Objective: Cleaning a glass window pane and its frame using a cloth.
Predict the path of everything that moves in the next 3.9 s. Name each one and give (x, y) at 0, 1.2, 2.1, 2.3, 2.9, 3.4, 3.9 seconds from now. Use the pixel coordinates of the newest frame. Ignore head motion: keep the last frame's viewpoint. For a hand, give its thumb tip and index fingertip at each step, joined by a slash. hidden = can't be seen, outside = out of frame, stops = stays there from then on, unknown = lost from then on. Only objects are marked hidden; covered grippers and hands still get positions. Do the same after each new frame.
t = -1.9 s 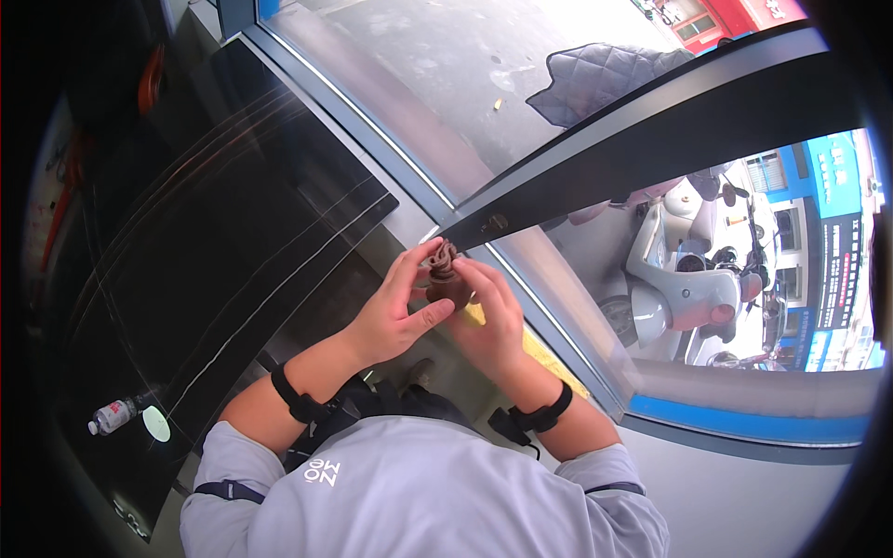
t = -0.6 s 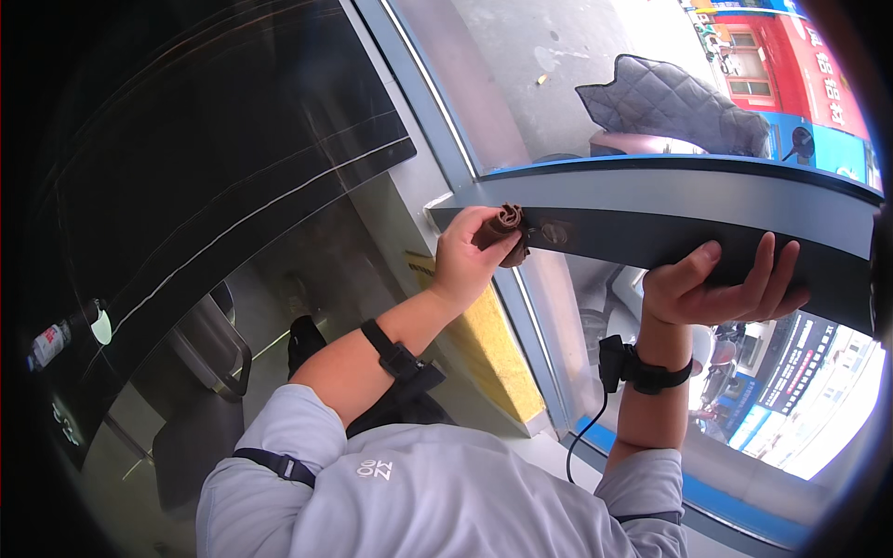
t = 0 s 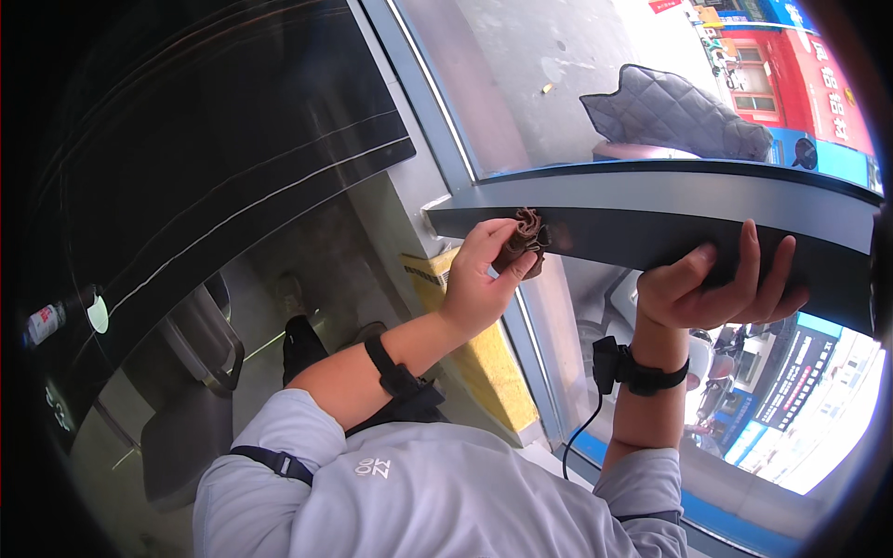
brown cloth: (525, 240) (450, 213) (595, 174) (593, 188) (750, 216) (791, 241) (476, 210)
left hand: (530, 255)/(525, 232) (459, 213)/(453, 203) (608, 174)/(607, 166) (593, 185)/(589, 171) (718, 220)/(763, 200) (751, 257)/(796, 236) (471, 212)/(491, 200)
right hand: (716, 253)/(746, 223) (727, 245)/(734, 208) (683, 274)/(686, 233) (680, 286)/(682, 251) (686, 291)/(701, 269) (651, 274)/(691, 278) (692, 281)/(704, 296)

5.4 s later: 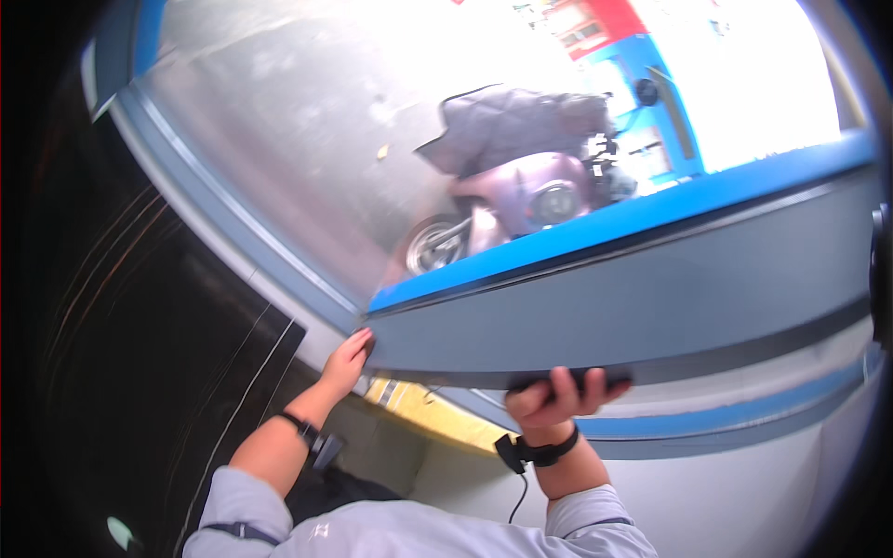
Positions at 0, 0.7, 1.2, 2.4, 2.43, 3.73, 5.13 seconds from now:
brown cloth: (367, 347) (774, 232) (748, 284) hidden hidden hidden hidden
left hand: (366, 350)/(374, 333) (762, 251)/(792, 233) (713, 311)/(766, 285) unknown
right hand: (543, 390)/(557, 368) (507, 358)/(520, 346) (505, 362)/(517, 347) (474, 353)/(484, 337) (473, 352)/(486, 336) (474, 367)/(484, 348) (458, 363)/(469, 347)

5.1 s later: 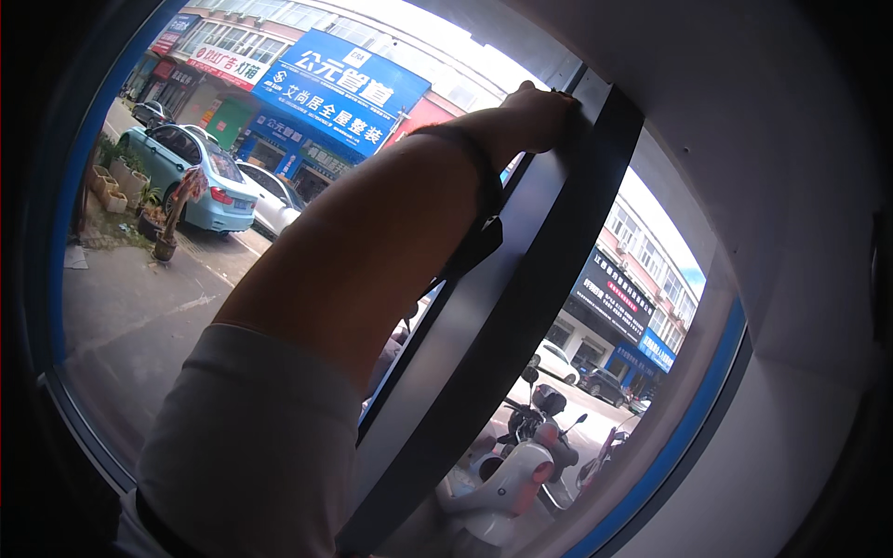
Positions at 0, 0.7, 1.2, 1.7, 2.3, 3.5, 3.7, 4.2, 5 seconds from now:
brown cloth: (565, 107) (416, 288) (312, 474) outside outside outside outside hidden hidden
left hand: (548, 130)/(566, 117) (398, 326)/(419, 315) (307, 501)/(322, 488) outside/(254, 557) outside outside outside unknown
right hand: outside (325, 554)/(322, 540) (322, 552)/(317, 535) outside outside outside outside unknown

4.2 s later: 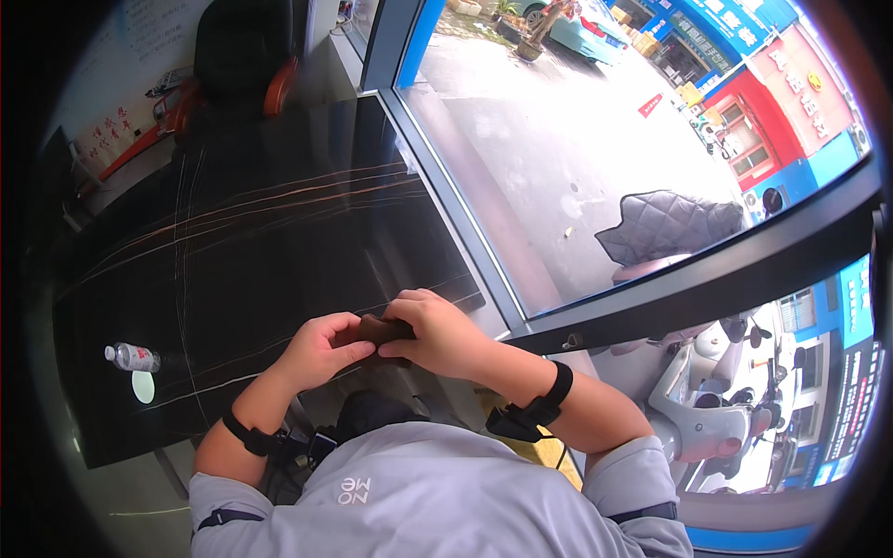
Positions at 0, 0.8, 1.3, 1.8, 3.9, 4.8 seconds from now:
brown cloth: (380, 333) (360, 242) (664, 65) hidden hidden hidden
left hand: (371, 349)/(377, 332) (353, 239)/(357, 226) (292, 295)/(280, 263) (295, 308)/(280, 278) unknown
right hand: (385, 343)/(389, 319) (366, 246)/(373, 234) (666, 64)/(674, 65) unknown

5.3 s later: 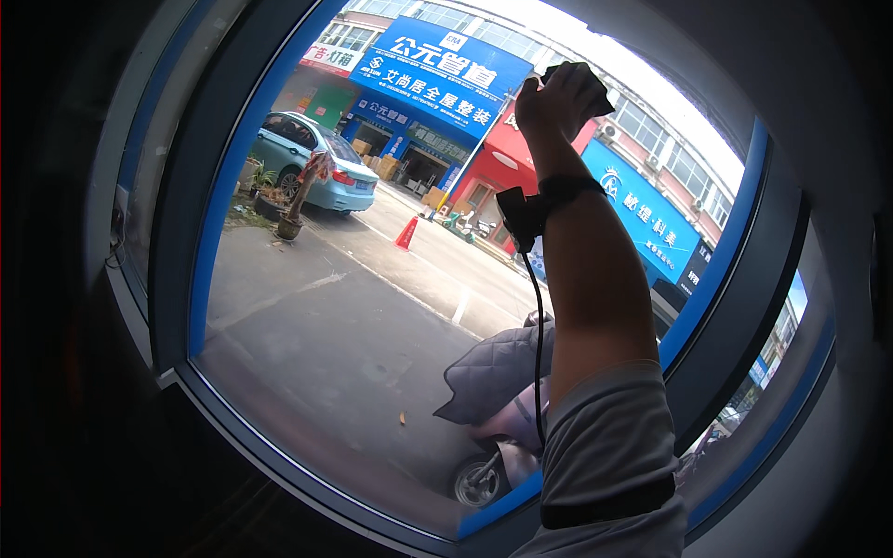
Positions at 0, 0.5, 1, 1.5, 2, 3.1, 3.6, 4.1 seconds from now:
brown cloth: (579, 92) (552, 95) (664, 235) (475, 83) (672, 280) (435, 150) (654, 348) (429, 193)
right hand: (529, 81)/(563, 69) (532, 109)/(530, 94) (626, 230)/(662, 210) (433, 103)/(450, 67) (650, 287)/(669, 263) (403, 179)/(420, 139) (643, 352)/(654, 332) (389, 222)/(409, 185)

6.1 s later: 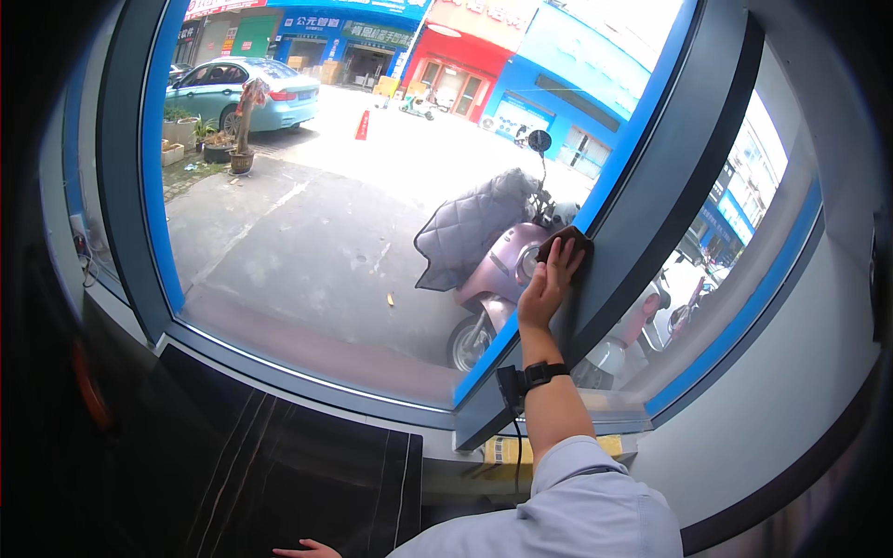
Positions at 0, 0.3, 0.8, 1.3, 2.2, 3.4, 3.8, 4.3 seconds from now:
brown cloth: (565, 248) (366, 201) (330, 206) (436, 248) (525, 305) (339, 310) (329, 320) (456, 358)
right hand: (535, 262)/(551, 235) (325, 238)/(334, 195) (312, 247)/(309, 212) (387, 274)/(412, 237) (485, 313)/(514, 290) (309, 346)/(313, 310) (315, 350)/(310, 323) (411, 378)/(428, 351)

